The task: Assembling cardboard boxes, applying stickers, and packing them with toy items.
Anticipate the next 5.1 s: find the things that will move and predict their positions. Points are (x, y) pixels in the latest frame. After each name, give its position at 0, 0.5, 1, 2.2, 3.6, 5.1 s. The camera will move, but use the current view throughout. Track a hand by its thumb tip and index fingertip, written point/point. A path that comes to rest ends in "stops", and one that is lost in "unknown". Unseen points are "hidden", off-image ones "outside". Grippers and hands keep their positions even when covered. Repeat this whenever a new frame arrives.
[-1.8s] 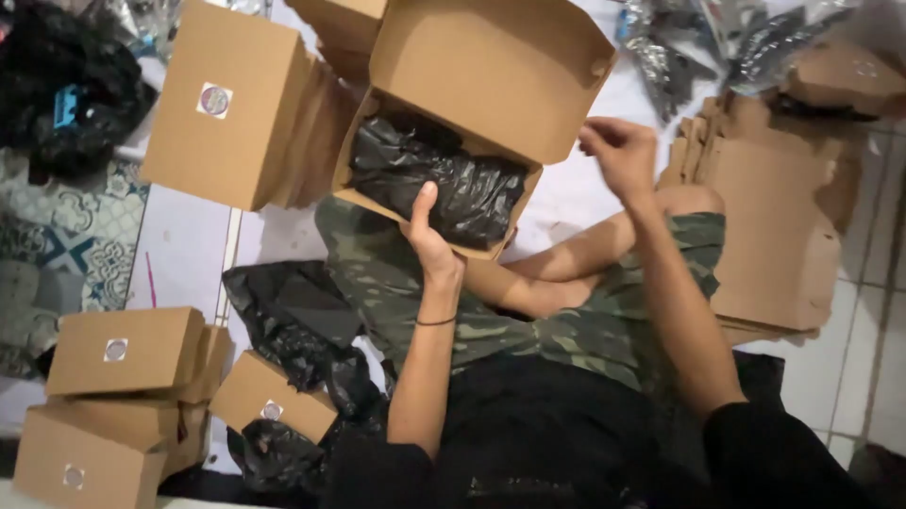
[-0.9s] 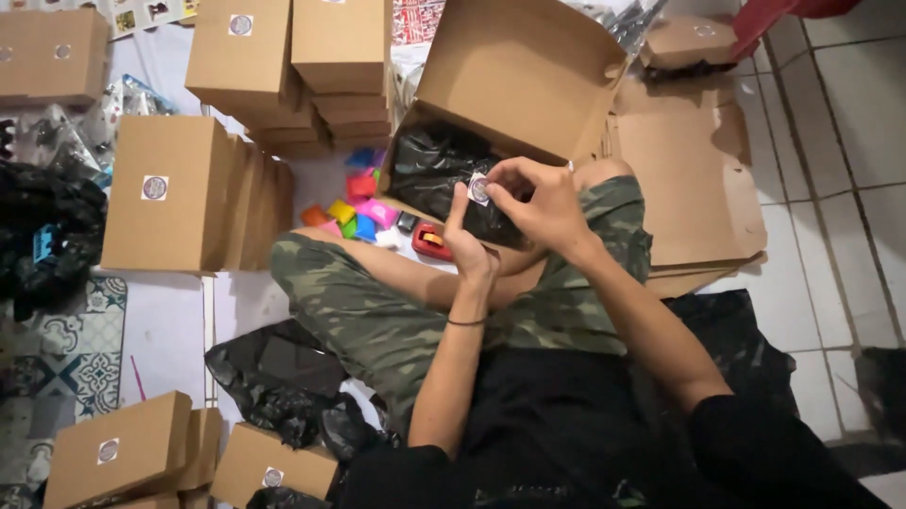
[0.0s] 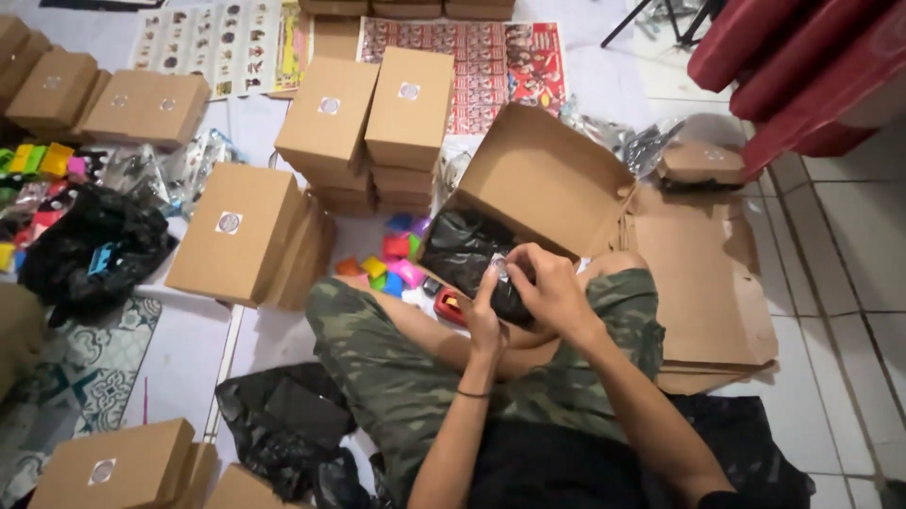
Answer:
brown cardboard box with folding lid: (521, 219) (512, 224) (379, 273) (477, 246) (465, 235) (485, 241)
black plastic-wrapped bundle: (470, 257) (466, 268) (371, 320) (450, 284) (465, 276) hidden
small round-logo sticker: (498, 267) (491, 271) (376, 326) (457, 285) hidden hidden
left hand: (498, 268)/(480, 257) (483, 268)/(462, 258) (378, 328)/(366, 317) (448, 282)/(431, 278) (448, 235)/(441, 236) (475, 279)/(471, 265)
right hand: (510, 271)/(510, 261) (508, 268)/(509, 260) (504, 256)/(508, 250) (530, 294)/(538, 268) (536, 300)/(511, 247) (524, 286)/(567, 233)

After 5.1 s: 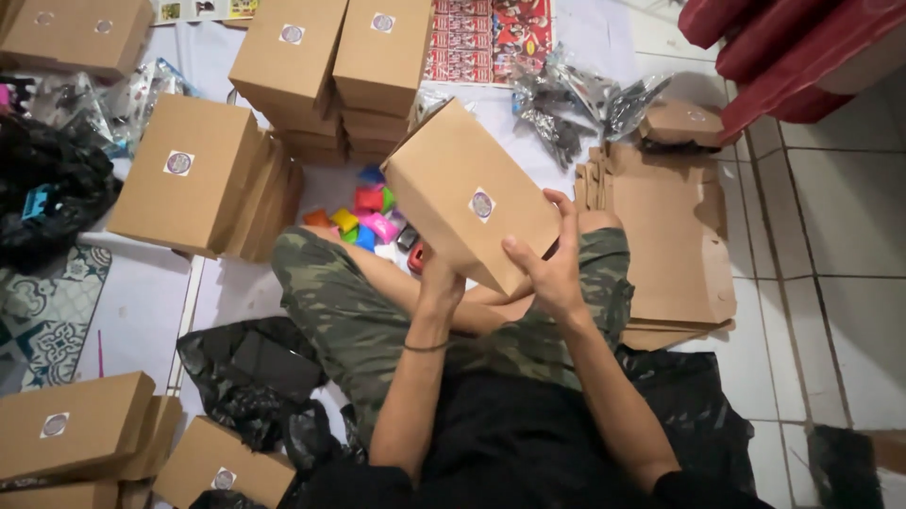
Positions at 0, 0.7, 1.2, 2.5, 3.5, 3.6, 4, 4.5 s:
brown cardboard box with folding lid: (471, 195) (503, 195) (512, 205) (490, 337) (533, 402) (533, 403) (534, 407) (538, 412)
left hand: (459, 235)/(454, 221) (495, 221)/(406, 184) (452, 199)/(428, 159) (475, 328)/(452, 265) (523, 422)/(513, 332) (523, 422)/(512, 330) (526, 427)/(519, 333) (526, 437)/(521, 337)
right hand: (510, 242)/(557, 190) (542, 235)/(575, 197) (562, 243)/(578, 204) (509, 381)/(539, 355) (540, 382)/(551, 354) (537, 381)/(555, 365) (541, 376)/(559, 365) (564, 385)/(587, 359)

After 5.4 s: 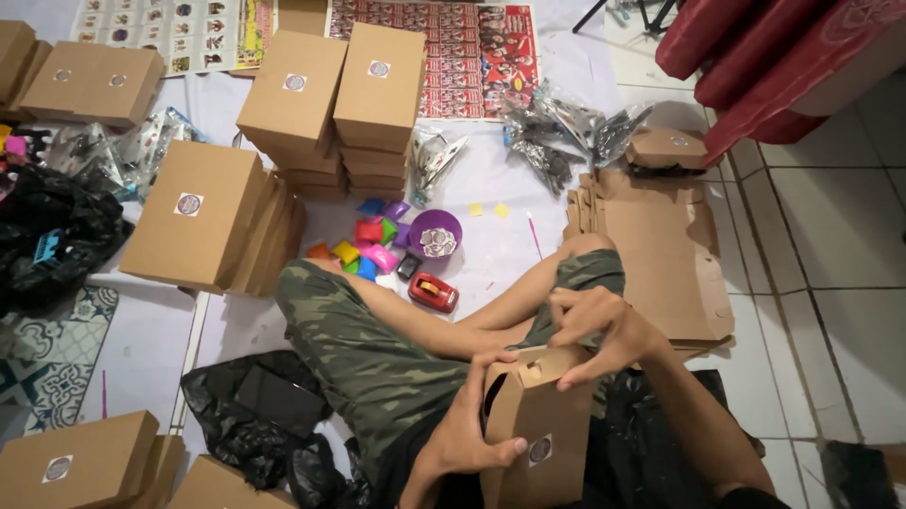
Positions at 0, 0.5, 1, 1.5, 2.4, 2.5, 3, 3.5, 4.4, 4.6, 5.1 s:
brown cardboard box with folding lid: (538, 428) (531, 429) (525, 412) (529, 406) (542, 406) (541, 409) (552, 407) (557, 414) (555, 434) stops
left hand: (519, 446)/(514, 355) (510, 434)/(512, 364) (494, 388)/(504, 343) (496, 394)/(514, 340) (519, 395)/(532, 352) (523, 398)/(532, 355) (546, 435)/(540, 378) (546, 439)/(552, 397) (549, 446)/(551, 407) (546, 435)/(550, 400) (581, 460)/(551, 397)
right hand: (559, 387)/(549, 354) (543, 376)/(514, 340) (543, 351)/(508, 334) (551, 370)/(526, 333) (556, 377)/(535, 361) (545, 363)/(531, 365) (578, 416)/(576, 400) (578, 417)/(575, 406) (578, 424)/(574, 414) (572, 417)/(572, 409) (587, 451)/(582, 429)

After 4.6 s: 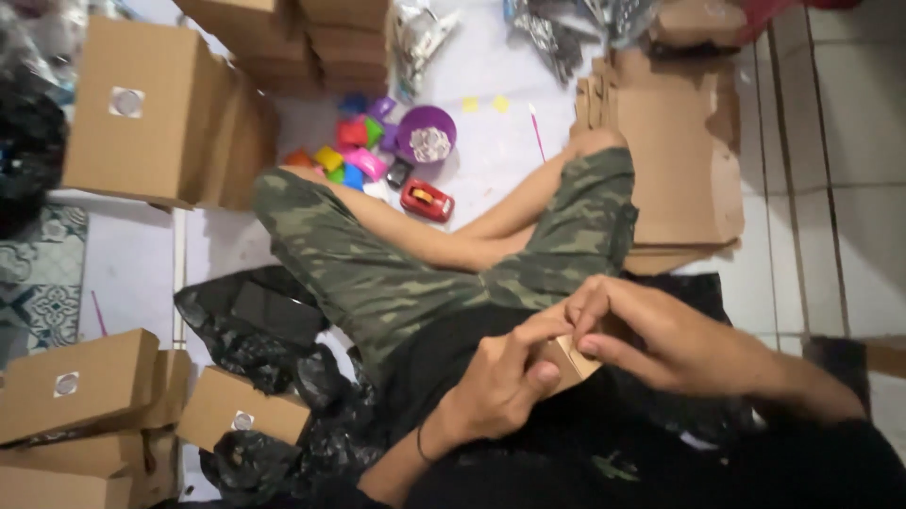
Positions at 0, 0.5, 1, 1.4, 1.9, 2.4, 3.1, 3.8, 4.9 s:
brown cardboard box with folding lid: (569, 361) (573, 368) (585, 375) (589, 390) (618, 397) (574, 353) (536, 230) (526, 181) (537, 198)
left hand: (556, 368)/(561, 330) (593, 392)/(563, 329) (598, 403)/(563, 325) (599, 417)/(590, 352) (601, 428)/(594, 363) (609, 399)/(591, 336) (585, 279)/(609, 376) (603, 263)/(621, 256) (605, 281)/(605, 297)
right hand: (587, 350)/(587, 341) (603, 387)/(598, 365) (606, 386)/(615, 377) (612, 399)/(620, 391) (625, 400)/(605, 371) (616, 368)/(606, 352) (639, 339)/(620, 322) (625, 298)/(655, 268) (641, 287)/(614, 288)

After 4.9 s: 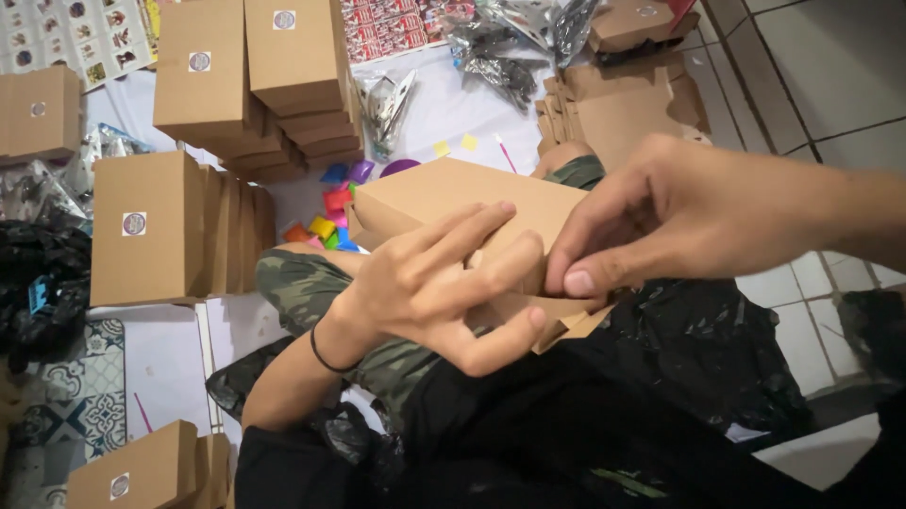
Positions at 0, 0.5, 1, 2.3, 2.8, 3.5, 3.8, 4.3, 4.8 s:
brown cardboard box with folding lid: (474, 233) (474, 237) (453, 236) (518, 347) (499, 357) (504, 323) (504, 319) (552, 314) (571, 305)
left hand: (554, 297)/(539, 314) (549, 295)/(571, 287) (587, 320)/(627, 343) (496, 266)/(502, 249) (451, 267)/(476, 268) (429, 247)/(456, 254) (428, 240)/(451, 243) (489, 241)/(506, 233) (558, 255)/(523, 224)
right hand: (580, 298)/(563, 302) (599, 326)/(571, 314) (614, 320)/(631, 248) (539, 280)/(519, 252) (495, 281)/(489, 269) (501, 293)/(526, 228) (499, 295)/(522, 233) (552, 293)/(573, 234) (596, 279)/(601, 228)

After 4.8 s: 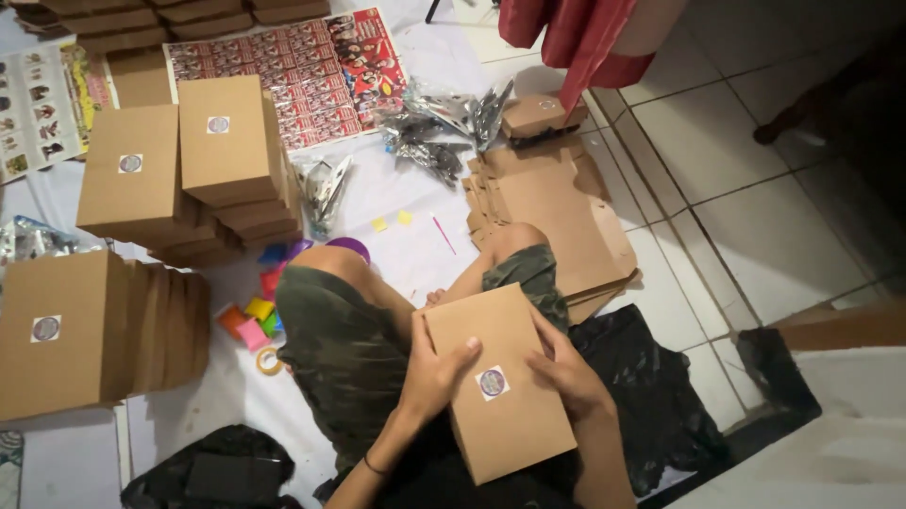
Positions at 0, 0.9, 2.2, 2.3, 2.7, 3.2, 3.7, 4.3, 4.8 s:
brown cardboard box with folding lid: (500, 382) (408, 356) (324, 313) (283, 323) (243, 388) (238, 391) (234, 389) (230, 388) (226, 392)
red tape dispenser: (306, 376) (306, 376) (306, 376) (306, 376) (342, 332) (339, 337) (327, 341) stops
left hand: (481, 337)/(449, 307) (307, 398)/(320, 354) (318, 345)/(334, 317) (273, 371)/(288, 332) (248, 423)/(265, 386) (253, 421)/(256, 385) (247, 420)/(246, 384) (238, 420)/(229, 385) (238, 426)/(221, 390)
right hand: (519, 355)/(522, 302) (464, 368)/(469, 338) (444, 234)/(438, 231) (416, 271)/(415, 263) (368, 315)/(369, 306) (365, 317)/(378, 312) (363, 318)/(380, 315) (370, 321)/(380, 319) (369, 322)/(373, 321)

